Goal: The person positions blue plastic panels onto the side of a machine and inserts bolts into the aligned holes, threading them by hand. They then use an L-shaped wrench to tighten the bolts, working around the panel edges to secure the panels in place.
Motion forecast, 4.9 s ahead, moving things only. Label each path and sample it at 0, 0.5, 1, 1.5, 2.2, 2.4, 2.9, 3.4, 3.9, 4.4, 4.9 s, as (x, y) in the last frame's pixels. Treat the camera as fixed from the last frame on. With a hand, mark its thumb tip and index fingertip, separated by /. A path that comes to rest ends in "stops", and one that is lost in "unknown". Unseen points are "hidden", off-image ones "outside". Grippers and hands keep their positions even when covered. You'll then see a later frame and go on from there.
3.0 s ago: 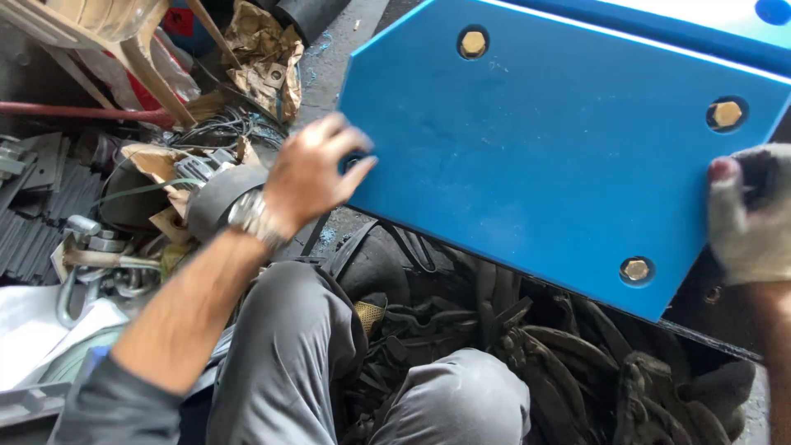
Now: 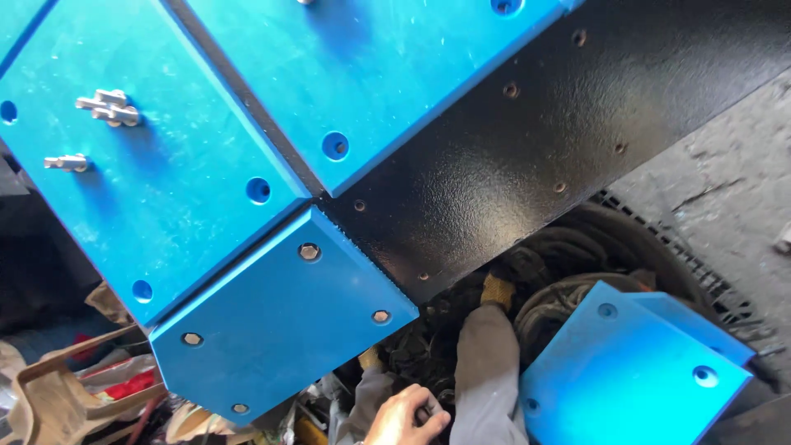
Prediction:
rectangular blue plastic panel: (633, 377) (585, 345) (541, 315) (447, 217) (438, 192) (442, 192) (439, 185) (438, 187) (447, 179) (439, 171) (443, 165)
left hand: (446, 420)/(431, 419) outside (444, 396)/(440, 347) (374, 280)/(362, 269) (327, 167)/(298, 145) (327, 168)/(300, 152) (327, 242)/(311, 192) (328, 232)/(318, 191) (334, 233)/(321, 191) (325, 220)/(309, 181) (332, 237)/(333, 212)

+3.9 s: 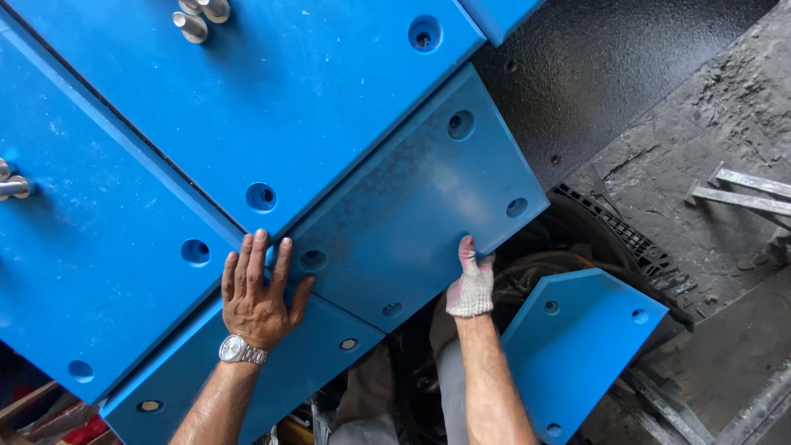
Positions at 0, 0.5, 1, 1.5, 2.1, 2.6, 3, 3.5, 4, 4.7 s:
left hand: (309, 279)/(288, 244) (297, 270)/(273, 238) (307, 281)/(303, 257) (302, 268)/(300, 252) (311, 265)/(297, 272) (302, 255)/(251, 229) (304, 252)/(256, 221) (304, 250)/(263, 221) (303, 254)/(266, 230) (301, 258)/(267, 234)
right hand: (465, 244)/(477, 238) (463, 243)/(472, 229) (457, 237)/(468, 221) (455, 237)/(468, 218) (485, 236)/(460, 218) (485, 219)/(457, 201) (483, 212)/(452, 191) (480, 213)/(454, 189) (486, 215)/(459, 191) (495, 217)/(463, 188)

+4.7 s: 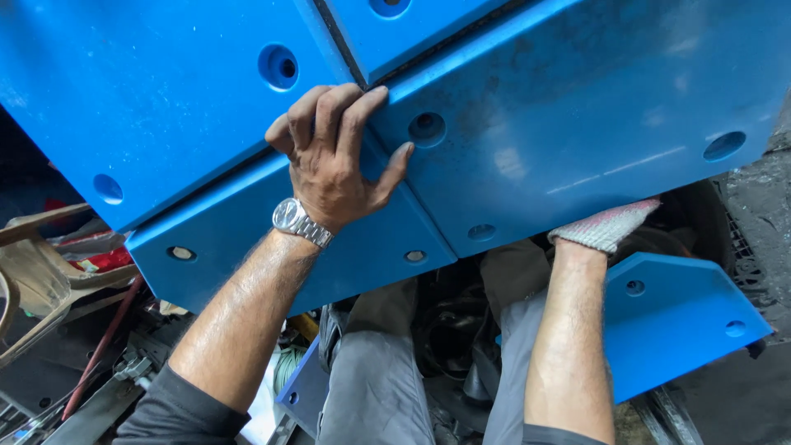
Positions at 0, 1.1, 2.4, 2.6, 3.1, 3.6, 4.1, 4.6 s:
rectangular blue plastic panel: (581, 111) (584, 135) (545, 114) (553, 117) (589, 120) (590, 115) (599, 81) (579, 85)
left hand: (403, 143)/(377, 87) (402, 159)/(381, 96) (512, 284)/(511, 274) (590, 173)/(593, 165) (608, 87)/outside (593, 83)/outside (402, 127)/(383, 85) (403, 118)/(366, 81)
right hand: (662, 172)/(631, 119) (667, 183)/(639, 124) (656, 182)/(628, 139) (662, 185)/(633, 140) (654, 192)/(620, 157) (668, 191)/(624, 148) (677, 161)/(643, 114) (670, 156)/(630, 101)

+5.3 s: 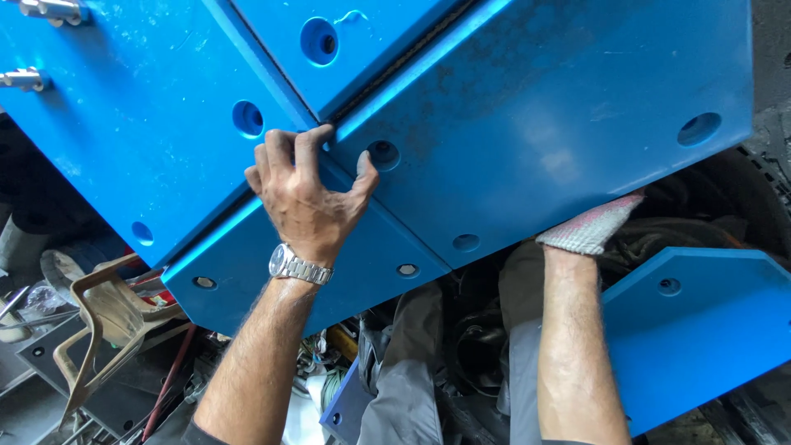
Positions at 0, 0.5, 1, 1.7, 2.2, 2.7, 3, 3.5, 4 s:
rectangular blue plastic panel: (544, 109) (543, 118) (526, 143) (540, 151) (562, 144) (541, 147) (547, 144) (538, 139) (537, 139)
left hand: (367, 158)/(325, 135) (363, 181)/(324, 156) (364, 179)/(330, 161) (399, 151)/(374, 141) outside (654, 4)/outside (676, 4)/outside (708, 9)/outside (697, 20)/outside
right hand: (649, 157)/(602, 108) (654, 178)/(620, 142) (656, 196)/(608, 154) (629, 222)/(588, 182) (696, 176)/(648, 135) (673, 189)/(635, 149) (672, 188)/(630, 151) (657, 192)/(617, 157) (658, 194)/(616, 159)

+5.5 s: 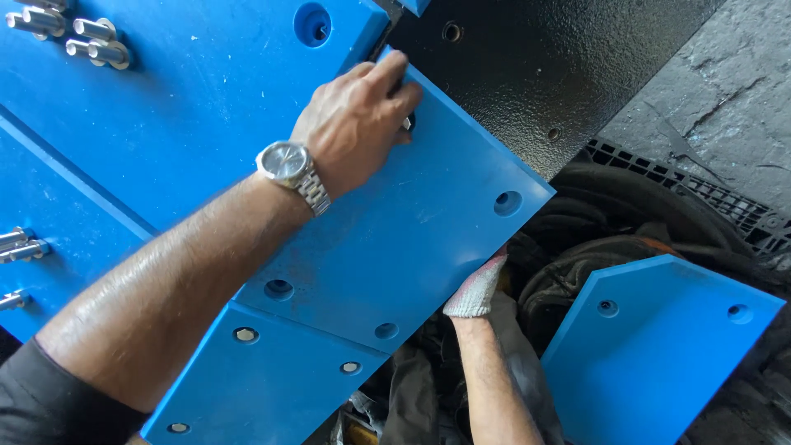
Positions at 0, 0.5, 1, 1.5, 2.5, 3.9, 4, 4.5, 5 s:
rectangular blue plastic panel: (393, 218) (392, 215) (394, 214) (396, 214) (398, 210) (410, 167) (406, 164) (383, 180) (383, 180)
steel hex bolt with washer: (407, 121) (409, 109) (409, 110) hidden hidden (426, 47) hidden hidden hidden
steel hex bolt with washer: (99, 52) (99, 52) (99, 52) (99, 52) (99, 52) hidden hidden (265, 278) (271, 283)
left hand: (405, 133)/(412, 102) (399, 137)/(415, 111) (398, 131)/(414, 121) (405, 134)/(415, 113) (408, 132)/(421, 113) unknown
right hand: (508, 233)/(470, 210) (502, 230)/(463, 210) (503, 234)/(466, 212) (502, 230)/(464, 210) (499, 231)/(462, 214) (481, 229)/(485, 215) (474, 229)/(482, 217) (384, 254)/(431, 238) (295, 277)/(289, 261)

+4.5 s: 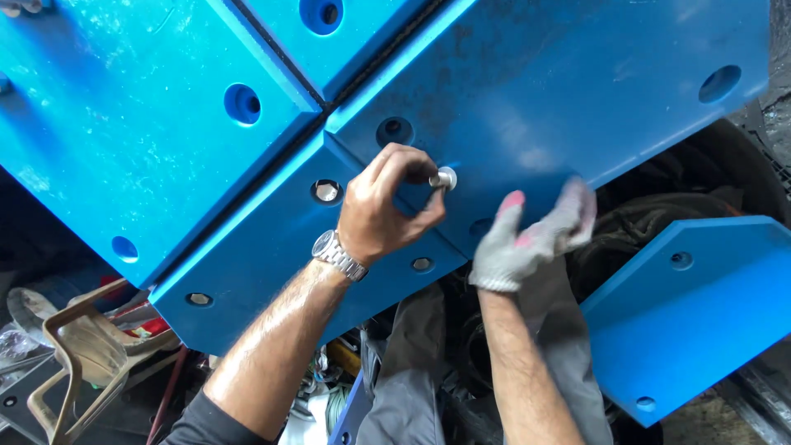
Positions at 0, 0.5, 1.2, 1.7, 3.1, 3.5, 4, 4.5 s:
steel hex bolt with washer: (441, 179) (437, 194) (519, 255) (485, 247) (469, 244) (471, 242) (475, 237) (478, 232)
left hand: (439, 189)/(429, 166) (421, 194)/(412, 175) (351, 176)/(373, 160) (342, 177)/(364, 159) stops
right hand: (527, 196)/(590, 191) (428, 193)/(443, 171) (517, 254)/(533, 237) (468, 240)/(489, 235) (463, 237)/(484, 230) (462, 232)/(475, 235) (464, 225)/(478, 239) (466, 226)/(483, 239)

